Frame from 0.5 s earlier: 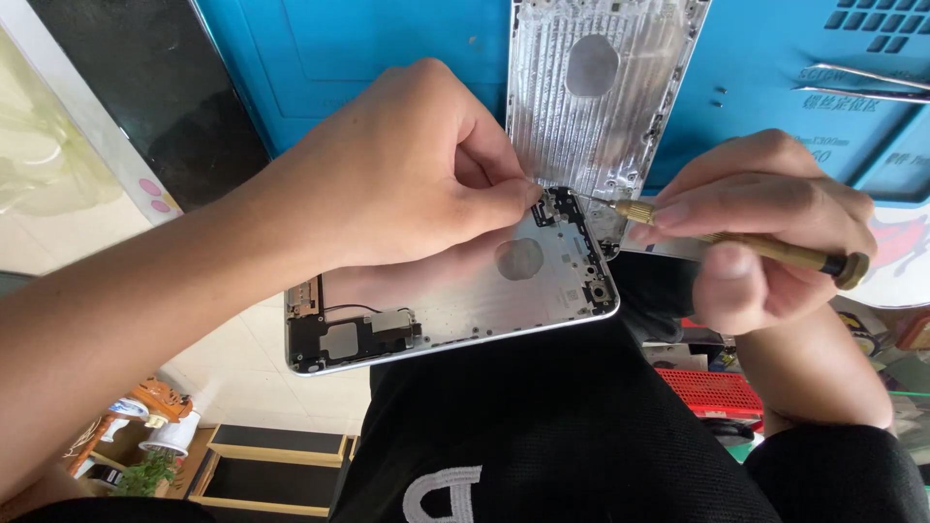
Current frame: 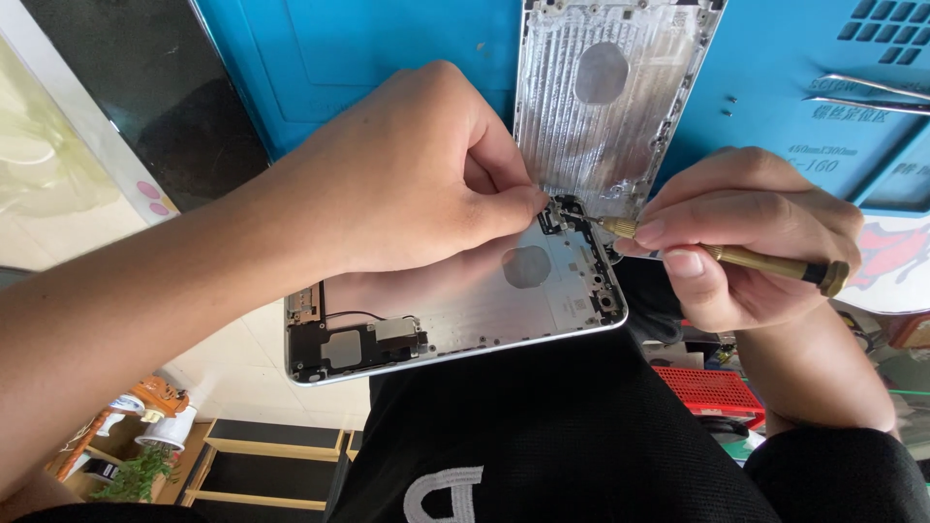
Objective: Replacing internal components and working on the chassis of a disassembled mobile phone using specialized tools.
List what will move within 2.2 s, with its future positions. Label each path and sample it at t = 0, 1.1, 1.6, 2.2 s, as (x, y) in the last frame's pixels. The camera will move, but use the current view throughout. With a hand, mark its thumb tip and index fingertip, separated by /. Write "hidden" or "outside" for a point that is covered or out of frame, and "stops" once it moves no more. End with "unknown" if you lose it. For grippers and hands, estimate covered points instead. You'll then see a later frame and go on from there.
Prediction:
brass precision screwdriver: (719, 251) (713, 256) (695, 276) (659, 300)
right hand: (664, 225)/(657, 210) (652, 227)/(651, 213) (636, 253)/(645, 239) (622, 307)/(615, 263)

